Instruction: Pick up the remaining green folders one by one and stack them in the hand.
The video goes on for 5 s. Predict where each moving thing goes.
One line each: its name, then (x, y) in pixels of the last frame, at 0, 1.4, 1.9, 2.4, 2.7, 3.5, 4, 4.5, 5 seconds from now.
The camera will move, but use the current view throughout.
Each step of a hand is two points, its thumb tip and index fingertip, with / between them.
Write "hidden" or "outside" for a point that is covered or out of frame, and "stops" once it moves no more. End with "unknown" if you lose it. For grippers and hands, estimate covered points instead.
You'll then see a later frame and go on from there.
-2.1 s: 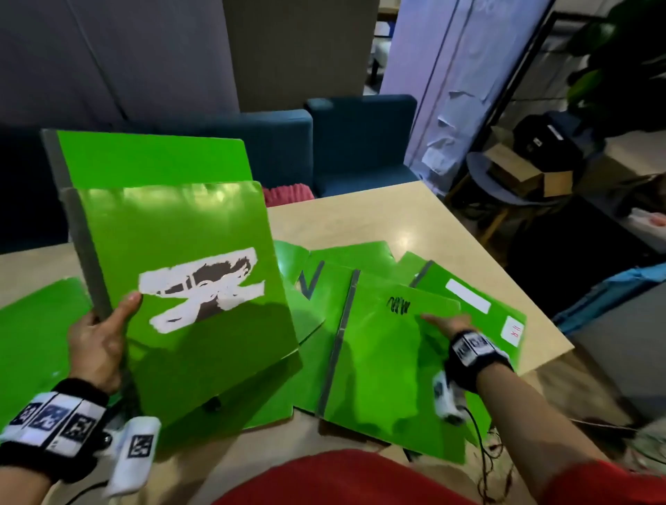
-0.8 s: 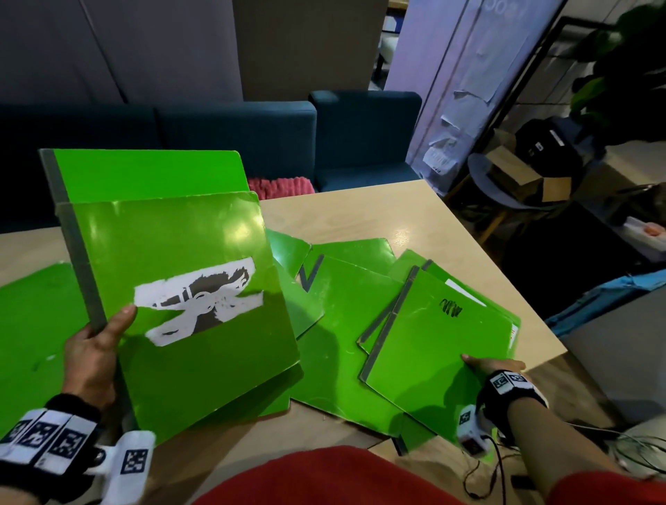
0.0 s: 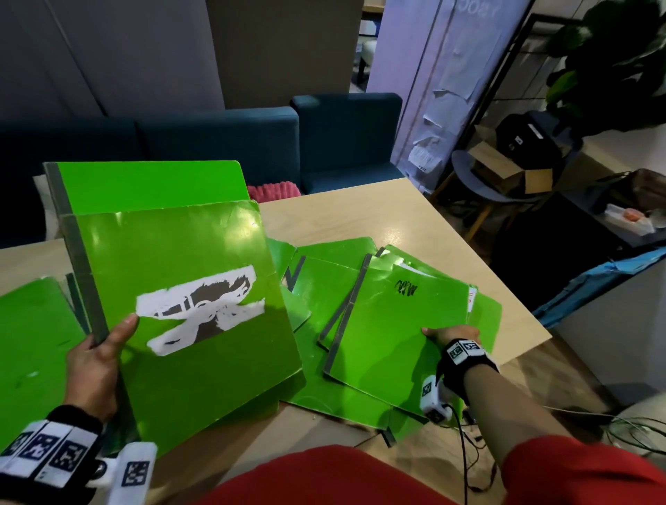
stack of green folders: (177, 302) (164, 271) (159, 256) (159, 330) (138, 328) (162, 325) (171, 325) (146, 271) (147, 246)
green folder with black scribble: (398, 333) (184, 312) (182, 292) (175, 349) (152, 343) (173, 345) (183, 345) hidden hidden
plain green folder: (317, 333) (317, 333) (317, 333) (338, 336) (334, 330) (408, 348) (385, 339) (238, 330) (136, 317)
green folder labelled SECURITY: hidden (409, 310) (409, 310) (409, 310) (409, 310) (393, 272) (342, 262) (193, 220) (154, 185)
left hand: (138, 310)/(137, 316) (97, 294)/(62, 277) (132, 314)/(130, 308) (114, 344)/(111, 344) (95, 341)/(84, 344) (118, 344)/(114, 346) (126, 341)/(122, 342) (132, 312)/(139, 316) (86, 305)/(58, 304)
right hand: (415, 328)/(458, 339) (247, 282)/(261, 248) (243, 262)/(249, 242) (357, 307)/(395, 299) (357, 325)/(390, 321) (432, 335)/(452, 347) (429, 314)/(425, 297) (308, 295)/(312, 273) (254, 297)/(262, 256)

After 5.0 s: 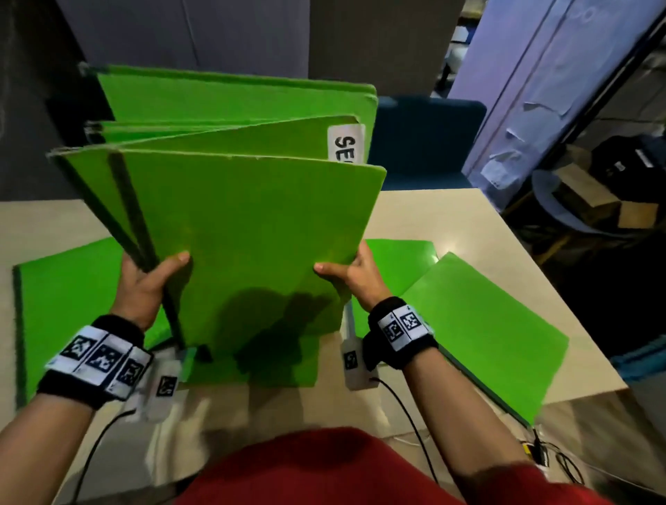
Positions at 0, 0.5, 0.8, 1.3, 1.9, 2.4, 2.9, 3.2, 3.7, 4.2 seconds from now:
stack of green folders: (239, 208) (248, 228) (225, 232) (230, 227) (231, 222) (226, 219) (227, 218) (223, 217) (234, 214) (218, 213)
plain green folder: (250, 250) (250, 274) (238, 274) hidden hidden hidden hidden hidden hidden hidden
plain green folder: (484, 333) (484, 333) (484, 333) (490, 317) (491, 325) (470, 329) (413, 302) (392, 293) (426, 229) (262, 237)
plain green folder: (401, 266) (401, 266) (401, 266) (401, 266) (401, 266) (401, 266) (371, 289) (335, 269) (311, 239) (152, 217)
left hand: (186, 249)/(168, 242) (197, 255)/(176, 240) (186, 270)/(158, 254) (182, 269)/(150, 264) (188, 259)/(154, 256) (182, 260)/(155, 253) (179, 254)/(153, 249) (184, 253)/(154, 256) (194, 233)/(179, 233) (171, 235)/(173, 237)
right hand: (318, 272)/(331, 236) (315, 273)/(324, 241) (305, 294)/(312, 257) (432, 321)/(433, 317) (460, 334)/(487, 321) (478, 325)/(521, 320) (430, 322)/(480, 320) (413, 317)/(442, 325) (476, 257)/(478, 246) (326, 267)/(333, 247)

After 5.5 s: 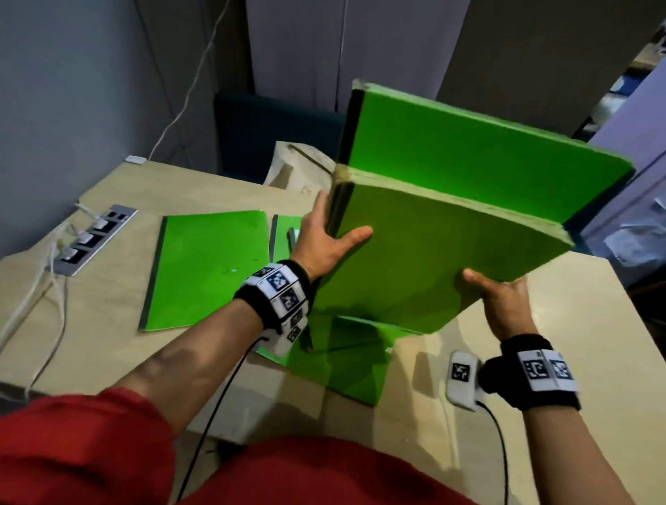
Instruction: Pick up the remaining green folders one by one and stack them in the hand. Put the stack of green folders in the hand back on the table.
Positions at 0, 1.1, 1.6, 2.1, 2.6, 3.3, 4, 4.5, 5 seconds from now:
stack of green folders: (447, 213) (581, 255) (604, 253) (597, 253) (610, 261) (514, 273) (520, 249) (511, 250) (515, 242)
green folder labelled I.T: hidden (348, 287) (356, 296) (359, 298) (371, 215) (490, 311) (487, 291) (477, 294) (488, 293)
large green folder: (343, 359) (343, 359) (343, 359) (363, 385) (379, 332) hidden hidden hidden hidden
plain green folder: hidden (405, 255) (405, 255) (402, 251) (477, 156) (557, 201) (549, 206) (528, 219) hidden
left hand: (371, 227)/(347, 198) (312, 291)/(282, 274) (325, 283)/(296, 253) (330, 284)/(317, 282) (313, 236)/(322, 231) (447, 275)/(428, 265) (459, 251)/(425, 203) (442, 285)/(415, 236) (473, 188)/(436, 153)
right hand: (463, 273)/(473, 248) (592, 301)/(629, 307) (589, 295)/(624, 310) (600, 304)/(633, 313) (598, 301)/(614, 300) (574, 324)/(570, 312) (543, 297)/(582, 271) (551, 286)/(583, 260) (545, 289)/(556, 268)

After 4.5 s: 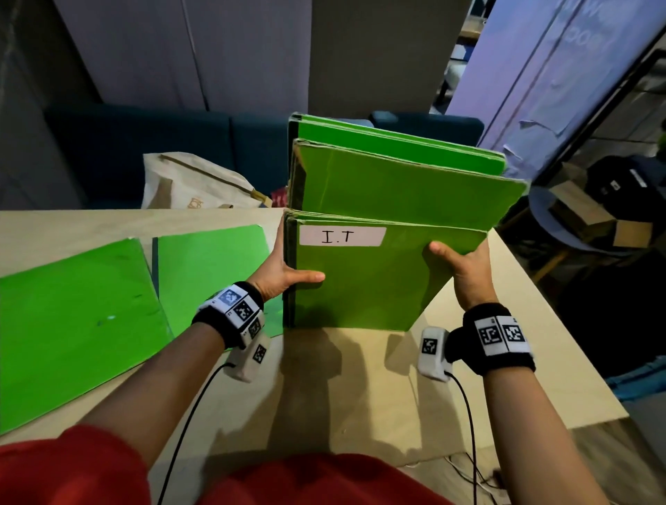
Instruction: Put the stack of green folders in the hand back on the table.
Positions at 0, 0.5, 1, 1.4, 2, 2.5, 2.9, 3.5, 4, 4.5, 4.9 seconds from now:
stack of green folders: (387, 224) (385, 217) (393, 221) (403, 217) (380, 213) (387, 211) (388, 213) (384, 216) (398, 217) (406, 206) (399, 228)
green folder labelled I.T: (369, 273) (374, 271) (380, 263) (389, 261) (377, 254) (387, 251) (385, 250) (380, 252) (387, 250) hidden hidden
scuffed green folder: (75, 325) (75, 325) (75, 325) (75, 325) (94, 313) (204, 279) (212, 269) (166, 232) (199, 289) (348, 259) (372, 256)
pale green folder: (208, 271) (208, 271) (208, 271) (208, 271) (208, 271) (220, 339) (225, 335) outside outside (238, 203) hidden
left hand: (331, 276)/(304, 230) (327, 176)/(292, 145) (326, 232)/(293, 204) (293, 269)/(279, 249) (100, 356)/(18, 362) (202, 323)/(145, 300) (172, 285)/(169, 305) (102, 294)/(87, 279) (107, 349)/(105, 333) (274, 285)/(269, 265) (317, 255)/(306, 203)
right hand: (425, 248)/(447, 217) (418, 254)/(429, 229) (413, 257)/(428, 237) (414, 266)/(424, 246) (421, 254)/(426, 241) (412, 254)/(422, 239) (412, 252)/(422, 237) (411, 245)/(419, 234) (406, 245)/(419, 229) (424, 269)/(421, 255) (446, 294)/(444, 290)

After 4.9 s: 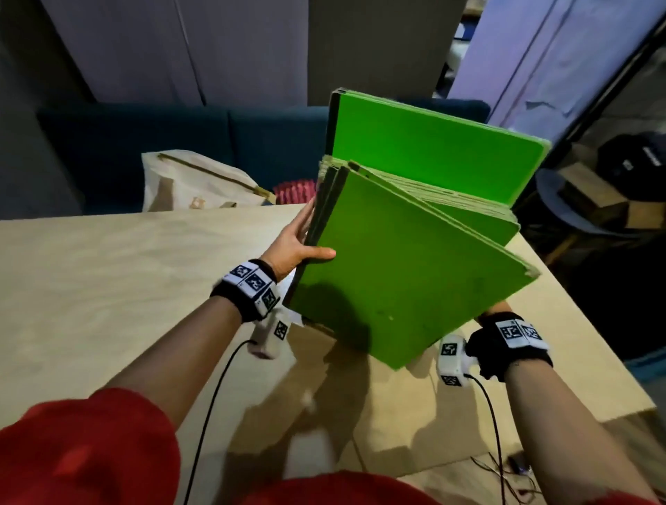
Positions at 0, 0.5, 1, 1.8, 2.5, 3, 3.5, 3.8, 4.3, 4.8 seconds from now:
stack of green folders: (416, 224) (418, 221) (328, 193) (265, 237) (257, 228) (252, 246) (253, 256) (254, 254) (214, 284) (158, 315)
left hand: (333, 256)/(318, 202) (344, 251)/(330, 207) (256, 255)/(213, 204) (140, 245)/(116, 196) (169, 268)/(162, 241) (166, 307)/(148, 264) (168, 318)/(146, 291) (182, 337)/(165, 296) (156, 301)/(151, 325) (109, 320)/(102, 339)
right hand: (468, 290)/(463, 286) (472, 284)/(445, 267) (365, 261)/(381, 234) (356, 207)/(345, 195) (332, 246)/(331, 226) (322, 279)/(322, 248) (299, 288)/(318, 270) (308, 312)/(313, 293) (247, 302)/(270, 297) (193, 308)/(220, 326)

